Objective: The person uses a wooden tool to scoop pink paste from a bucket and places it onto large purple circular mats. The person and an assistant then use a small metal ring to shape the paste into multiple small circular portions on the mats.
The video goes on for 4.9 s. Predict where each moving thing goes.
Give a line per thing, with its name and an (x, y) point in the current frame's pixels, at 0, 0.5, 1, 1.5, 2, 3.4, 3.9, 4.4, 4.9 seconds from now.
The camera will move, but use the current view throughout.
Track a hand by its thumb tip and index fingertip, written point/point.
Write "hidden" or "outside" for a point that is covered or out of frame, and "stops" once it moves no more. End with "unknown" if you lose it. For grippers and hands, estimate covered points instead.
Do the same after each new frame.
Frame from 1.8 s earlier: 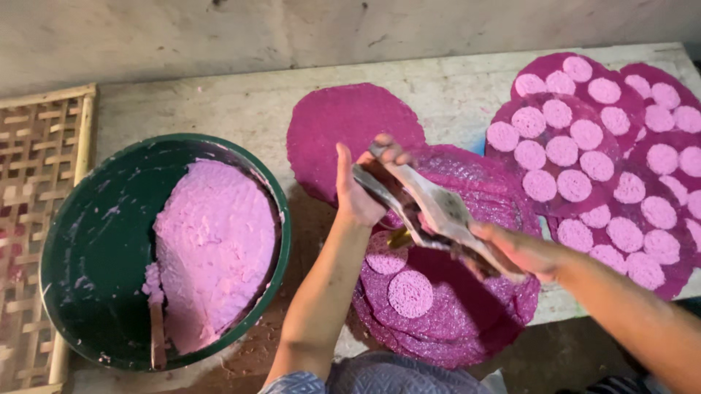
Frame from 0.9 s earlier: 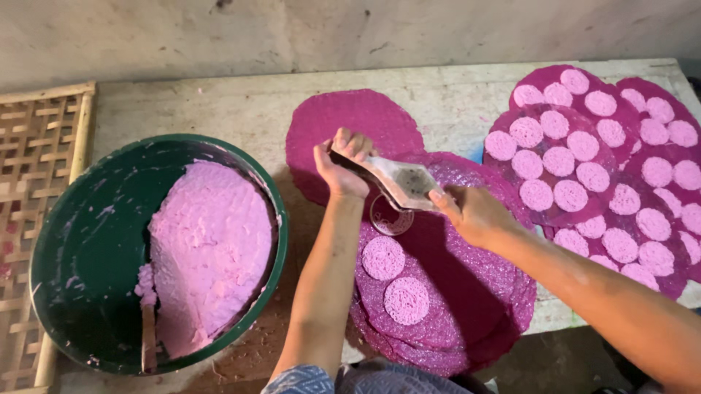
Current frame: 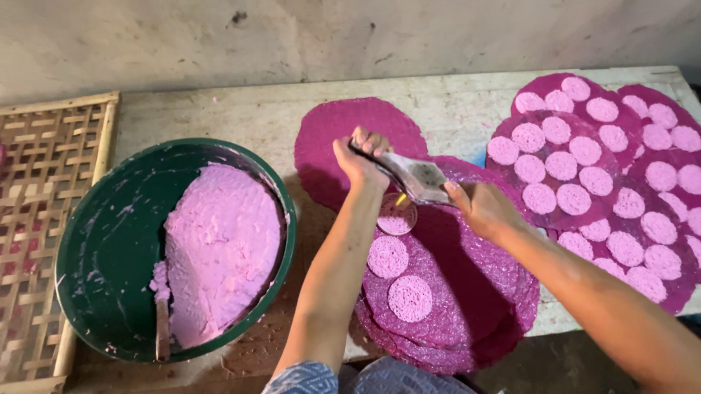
wooden hand press with brass nozzle: (422, 182) (432, 178) (505, 197) (555, 237) (525, 251) (158, 324) (167, 299) (168, 299) (145, 317)
small metal ring: (395, 214) (395, 214) (401, 211) (413, 205) (440, 193) stops
left hand: (347, 134)/(359, 145) (381, 184)/(390, 183) (385, 226)/(393, 202) (425, 228)/(403, 178) (537, 326)/(556, 267) (130, 364)/(169, 336) (146, 353)/(177, 316) (150, 346)/(182, 313) (136, 306)/(118, 266)
right hand: (447, 187)/(458, 211) (464, 189)/(464, 214) (524, 230)/(490, 240) (575, 273)/(525, 273) (528, 284)/(499, 322) (256, 257)/(251, 246) (180, 346)/(162, 347) (177, 335)/(149, 344) (260, 276)/(266, 260)

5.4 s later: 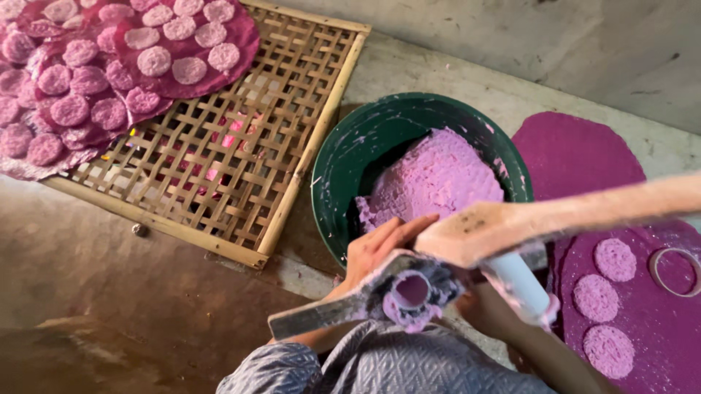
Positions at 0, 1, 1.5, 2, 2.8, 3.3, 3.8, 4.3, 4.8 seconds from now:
wooden hand press with brass nozzle: (438, 268) (352, 202) (369, 200) (398, 208) (364, 157) (385, 139) (404, 155) (554, 341) (686, 365)
wooden spatula: hidden (420, 239) (465, 286) (427, 220) (423, 164) (427, 175) (405, 259) stops
left hand: (423, 257)/(423, 217) (365, 206)/(348, 176) (380, 214)/(363, 176) (414, 231)/(411, 189) (376, 169)/(357, 136) (390, 166)/(377, 136) (400, 202)/(403, 178) (503, 334)/(507, 317) (674, 379)/(697, 358)
right hand: (441, 283)/(444, 277) (444, 253)/(429, 244) (519, 306)/(491, 285) (451, 233)/(440, 221) (471, 207)/(460, 191) (449, 212)/(447, 186) (477, 237)/(472, 193) outside outside/(672, 373)

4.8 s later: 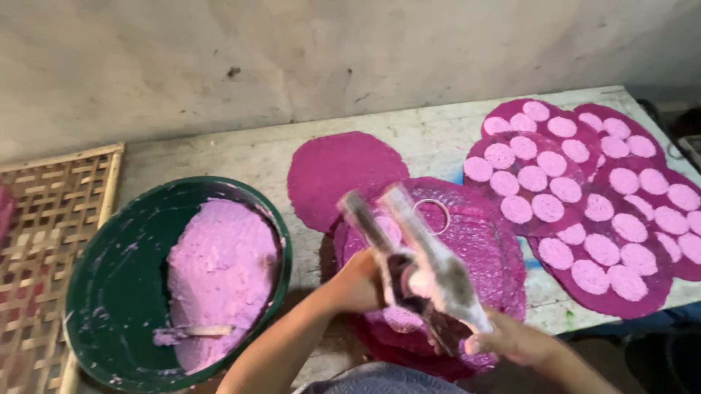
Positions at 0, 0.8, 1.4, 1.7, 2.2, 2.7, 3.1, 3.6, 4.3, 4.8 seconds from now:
wooden hand press with brass nozzle: (425, 281) (567, 269) (533, 275) (427, 285) (406, 234) (413, 230) (400, 233) (415, 232) (455, 227) (504, 234)
small metal ring: (430, 217) (405, 237) (397, 258) (394, 261) stops
left hand: (413, 299)/(423, 272) (385, 261)/(387, 239) (392, 280)/(398, 267) (344, 217)/(388, 194) (312, 197)/(327, 194) (332, 195)/(344, 196) (321, 188)/(334, 191) (332, 185)/(349, 186) (382, 277)/(391, 250) (396, 292)/(395, 231)
right hand: (462, 341)/(441, 290) (542, 328)/(524, 293) (514, 334)/(500, 302) (487, 298)/(452, 324) (442, 235)/(454, 276) (442, 231)/(465, 267) (431, 240)/(448, 274) (447, 237)/(462, 272) (501, 249)/(469, 260) (550, 265)/(496, 259)

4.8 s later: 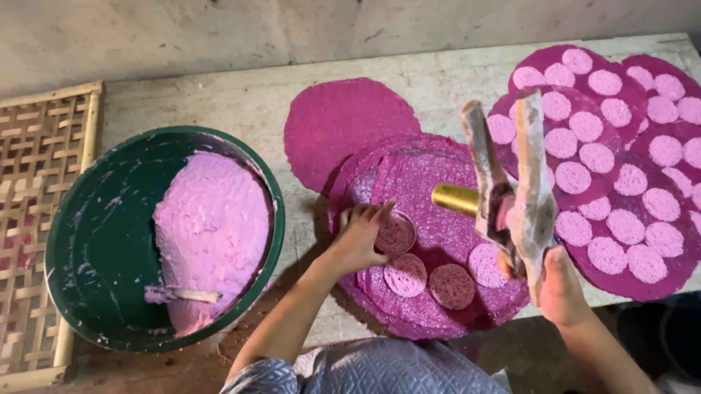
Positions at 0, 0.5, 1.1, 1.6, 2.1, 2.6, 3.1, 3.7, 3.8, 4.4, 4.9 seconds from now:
wooden hand press with brass nozzle: (515, 210) (522, 206) (422, 178) (425, 172) (407, 170) (432, 160) (449, 165) (509, 205) (514, 212) (537, 229) (537, 245)
small metal ring: (393, 233) (408, 188) (401, 192) (401, 192) (401, 192) (401, 192) (401, 192) (408, 193) (410, 192) (421, 195) (437, 208)
left hand: (390, 261)/(393, 196) (412, 209)/(402, 154) (346, 119)/(358, 130) (352, 129)/(360, 139) (344, 117)/(350, 130) (365, 104)/(369, 120) (387, 150)/(397, 165) (416, 214)/(396, 160) (420, 214)/(397, 161) (428, 221)/(412, 169) (511, 296)/(525, 244)
right hand: (565, 252)/(502, 236) (574, 247)/(510, 236) (458, 177)/(470, 219) (453, 171)/(474, 203) (440, 175)/(451, 204) (457, 166)/(467, 196) (482, 173)/(482, 206) (530, 238)/(491, 240) (536, 245)/(495, 245) (559, 265)/(512, 265) (544, 279)/(509, 316)

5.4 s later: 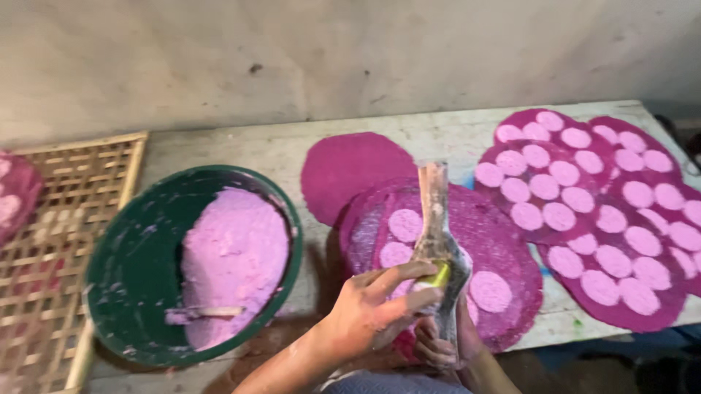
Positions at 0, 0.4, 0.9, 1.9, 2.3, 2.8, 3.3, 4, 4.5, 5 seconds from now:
wooden hand press with brass nozzle: (440, 263) (260, 285) (144, 384) (165, 319) (172, 300) (167, 306) (149, 295) (116, 283) (104, 287) (96, 282)
wooden spatula: (204, 313) (204, 313) (204, 313) (204, 313) (204, 313) (204, 313) (204, 313) (194, 312) (192, 262) (193, 316)
left hand: (421, 318)/(428, 293) (227, 329)/(196, 331) (187, 357)/(203, 348) (137, 363)/(178, 324) (149, 354)/(177, 324) (145, 360)/(175, 326) (148, 331)/(153, 316) (138, 296)/(114, 274) (130, 296)/(101, 275) (120, 288)/(94, 269)
right hand: (463, 287)/(434, 335) (310, 297)/(287, 352) outside/(191, 336) (237, 262)/(220, 250) (175, 317)/(151, 327) (183, 318)/(143, 331) (292, 265)/(292, 244) (245, 312)/(242, 294) (224, 262)/(221, 257) (251, 313)/(233, 306)

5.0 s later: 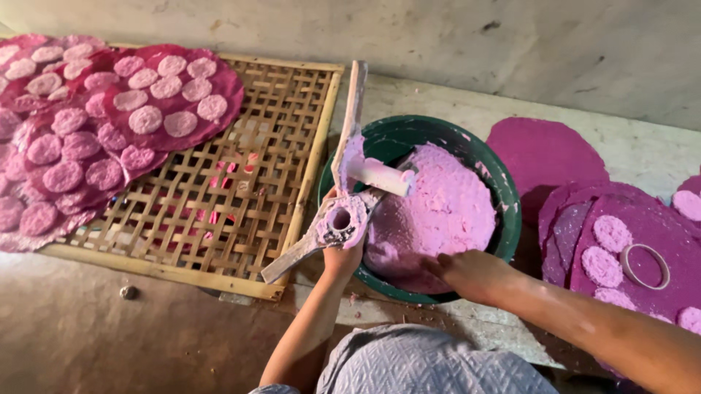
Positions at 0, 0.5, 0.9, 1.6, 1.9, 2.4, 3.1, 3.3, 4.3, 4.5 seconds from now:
wooden hand press with brass nozzle: (346, 202) (381, 207) (388, 211) (361, 183) (377, 194) (347, 174) (372, 161) (364, 153) (554, 294) (613, 348)
wooden spatula: (407, 260) (460, 215) (424, 224) (444, 188) (430, 198) (435, 170) (404, 195) (397, 211) (391, 252) (391, 252)
left hand: (365, 215)/(346, 190) (396, 229)/(396, 172) (396, 233)/(401, 214) (369, 211)/(375, 197) (383, 206)/(387, 185) (371, 168)/(373, 170) (377, 179)/(372, 145) (377, 170)/(354, 135) (506, 317)/(521, 301) (558, 353)/(571, 340)
right hand: (452, 276)/(429, 262) (505, 224)/(487, 215) (463, 239)/(453, 224) (493, 217)/(472, 192) (477, 209)/(459, 195) (480, 192)/(464, 173) (428, 221)/(420, 202) (432, 237)/(421, 217) (699, 296)/(642, 225) outside

